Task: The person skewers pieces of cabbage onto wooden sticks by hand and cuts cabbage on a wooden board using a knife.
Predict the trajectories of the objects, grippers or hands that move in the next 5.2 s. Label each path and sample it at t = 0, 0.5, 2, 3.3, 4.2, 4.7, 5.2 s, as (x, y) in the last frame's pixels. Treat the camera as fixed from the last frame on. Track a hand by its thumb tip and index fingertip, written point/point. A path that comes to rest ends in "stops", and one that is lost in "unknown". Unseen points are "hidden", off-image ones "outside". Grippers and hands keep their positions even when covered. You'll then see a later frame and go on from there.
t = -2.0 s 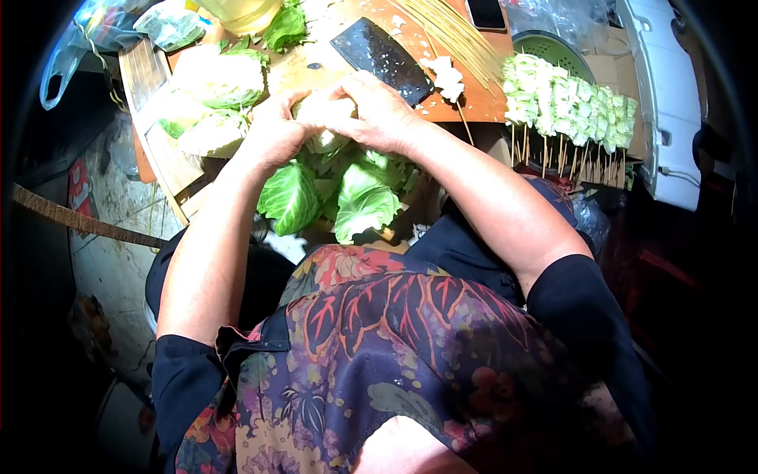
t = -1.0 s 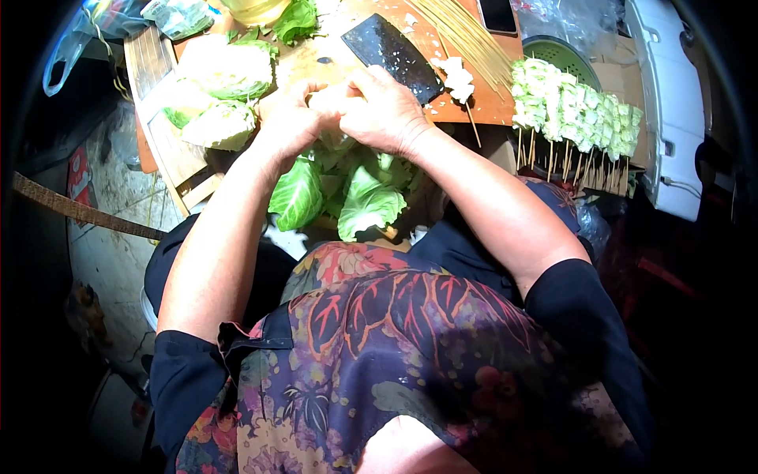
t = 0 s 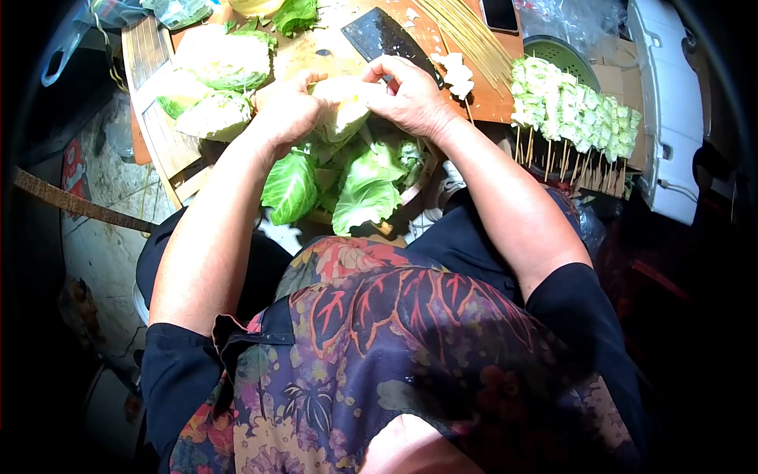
cleaver with wooden handle: (388, 40) (388, 40) (416, 63) (426, 76) (439, 62) (430, 69) (428, 63)
pale cabbage wedge: (340, 107) (341, 108) (311, 49) stops
stack of pale cabbage leaves: hidden hidden (364, 91) (363, 70) (366, 59) stops
left hand: (337, 99)/(327, 81) (351, 102)/(330, 83) (362, 95)/(355, 90) (364, 82)/(360, 80) (359, 70)/(343, 56) (367, 72)/(353, 62) (361, 81)/(346, 75)
right hand: (364, 96)/(368, 80) (364, 106)/(366, 83) (426, 128)/(437, 98) (421, 147)/(408, 124) (416, 129)/(412, 113) (419, 140)/(413, 116) (409, 129)/(403, 111)

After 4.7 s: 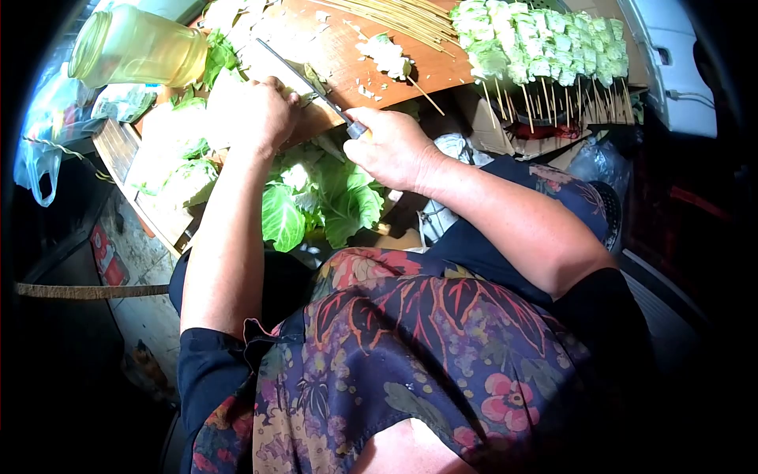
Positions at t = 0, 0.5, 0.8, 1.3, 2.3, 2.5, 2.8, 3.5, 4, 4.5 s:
cleaver with wooden handle: (306, 81) (308, 73) (308, 79) (304, 83) (305, 87) (308, 84) (308, 83) (305, 87) (304, 97) (294, 92)
left hand: (293, 94)/(280, 89) (291, 106)/(280, 104) (300, 100)/(302, 111) (300, 100)/(298, 111) (297, 92)/(290, 90) (276, 87)/(269, 96) (281, 85)/(286, 108) (295, 93)/(292, 96) stops
right hand: (354, 144)/(347, 120) (343, 136)/(339, 118) (345, 147)/(349, 143) (340, 143)/(343, 141) (354, 154)/(350, 131) (356, 151)/(352, 132) (358, 151)/(358, 143) (356, 152)/(349, 127) (361, 156)/(355, 137) (346, 142)/(338, 123)

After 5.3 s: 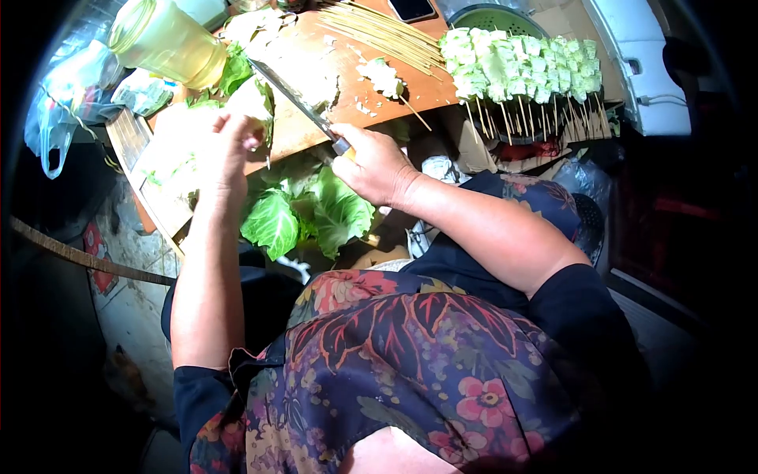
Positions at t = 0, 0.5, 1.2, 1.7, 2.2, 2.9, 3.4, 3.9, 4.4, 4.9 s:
cleaver with wooden handle: (296, 103) (313, 196) stops
wooden skewer with cabbage pieces: (387, 82) (387, 82) (378, 78) (314, 126) (307, 125) (312, 105) (329, 91) (327, 101) (308, 157) (291, 233)
left hand: (244, 116)/(246, 114) (222, 108)/(227, 99) (256, 103)/(256, 89) (232, 99)/(231, 86) (241, 89)/(235, 77) (243, 78)/(252, 68) (302, 100)/(296, 94) (292, 88)/(290, 83) (239, 126)/(226, 108) (218, 219)/(213, 189)
right hand: (341, 160)/(336, 135) (365, 205)/(353, 192) (391, 103)/(396, 104) (348, 155)/(347, 143) (338, 155)/(339, 153) (335, 135)/(335, 141) (351, 115)/(346, 121) (355, 125)/(351, 131) (344, 197)/(341, 194) (340, 289)/(337, 288)

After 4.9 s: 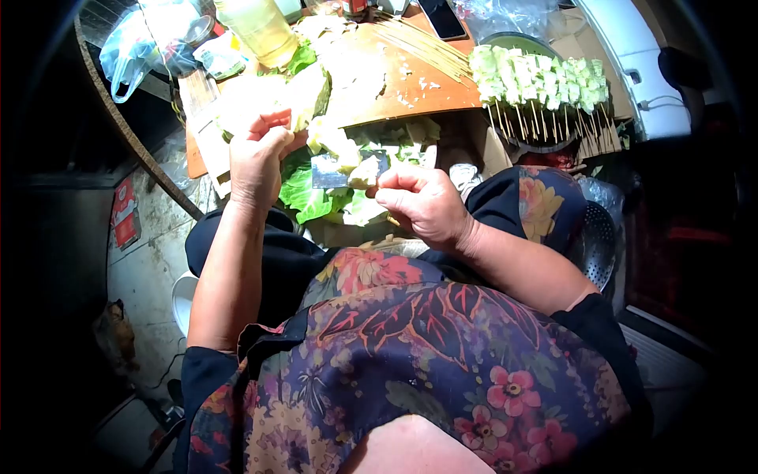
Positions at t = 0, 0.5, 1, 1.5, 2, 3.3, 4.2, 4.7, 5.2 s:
cleaver with wooden handle: (348, 169) (348, 169) (348, 169) (348, 169) (348, 169) (348, 169) (359, 171) (351, 182) (379, 190)
wooden skewer with cabbage pieces: (345, 154) (343, 182) (345, 194) (344, 193) (342, 205) (349, 184) (311, 201) stops
left hand: (287, 132)/(289, 111) (272, 158)/(281, 138) (297, 159)/(315, 146) (318, 177)/(316, 152) (285, 159)/(321, 145) (324, 187)/(350, 157) (315, 207)/(302, 188) (304, 201)/(303, 191) (304, 205)/(302, 196)
right hand: (379, 197)/(376, 200) (391, 231)/(382, 228) (389, 230)/(382, 231) (392, 224)/(388, 237) (381, 233)/(375, 232) (378, 213)/(376, 223) (403, 185)/(402, 162) (389, 204)/(384, 177) (411, 185)/(408, 178)

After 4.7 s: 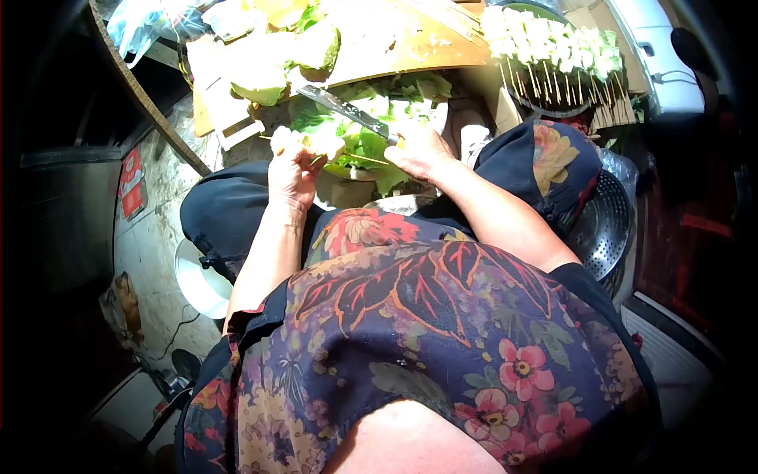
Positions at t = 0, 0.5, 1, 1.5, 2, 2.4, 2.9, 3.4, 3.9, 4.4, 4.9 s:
cleaver with wooden handle: (346, 111) (376, 121) (386, 120) stops
wooden skewer with cabbage pieces: (310, 146) (311, 147) (315, 148) (308, 144) (292, 143) (297, 143) (298, 147) (268, 142) (304, 142) (315, 149) (306, 151)
narrow knife with wooden handle: hidden hidden hidden hidden (396, 168) (396, 168) (387, 166) (386, 173) (376, 103) (335, 144) (355, 150)
large green cabbage leaf: (381, 160) (381, 160) (381, 158) (371, 151) (365, 96) (404, 94) stops
left hand: (303, 147)/(302, 137) (303, 151)/(302, 143) (307, 150)/(308, 142) (295, 144)/(299, 139) (285, 144)/(283, 136) (286, 145)/(290, 138) (297, 148)/(287, 140) (265, 142)/(260, 139) (310, 146)/(298, 131) (331, 153)/(320, 134) (315, 151)/(307, 139)
right hand: (391, 151)/(387, 125) (417, 139)/(414, 133) (407, 164)/(411, 157) (388, 141)/(393, 151) (409, 97)/(406, 97) (409, 115)/(412, 93) (396, 174)/(397, 165) (409, 190)/(414, 196) (404, 140)/(408, 136) (382, 170)/(377, 143) (391, 177)/(384, 154)

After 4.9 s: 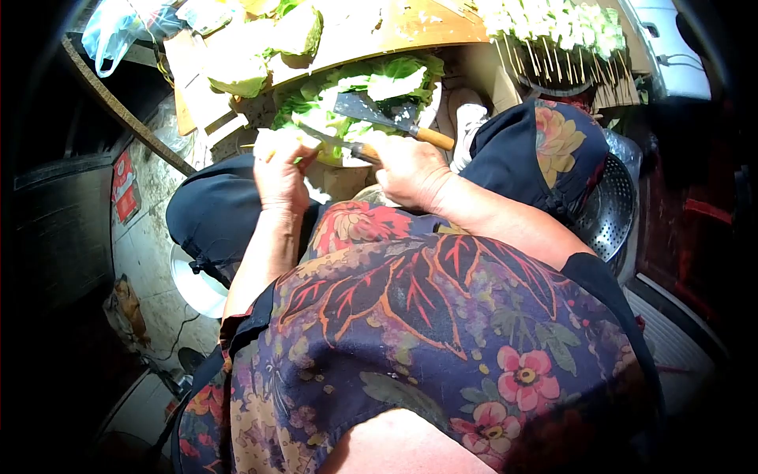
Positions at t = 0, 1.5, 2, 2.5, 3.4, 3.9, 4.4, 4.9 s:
wooden skewer with cabbage pieces: (289, 145) (265, 133) (281, 142) (258, 141) (264, 141) (289, 139) (296, 144) (294, 145)
narrow knife with wooden handle: (339, 142) (348, 130) (332, 137) (355, 136) (353, 130) (334, 136) (325, 143) (320, 146)
left hand: (298, 145)/(289, 132) (274, 136)/(265, 127) (297, 137)/(291, 130) (265, 137)/(265, 136) (265, 134)/(267, 134) (310, 142)/(298, 127) (323, 148)/(311, 131) (319, 147)/(311, 137)

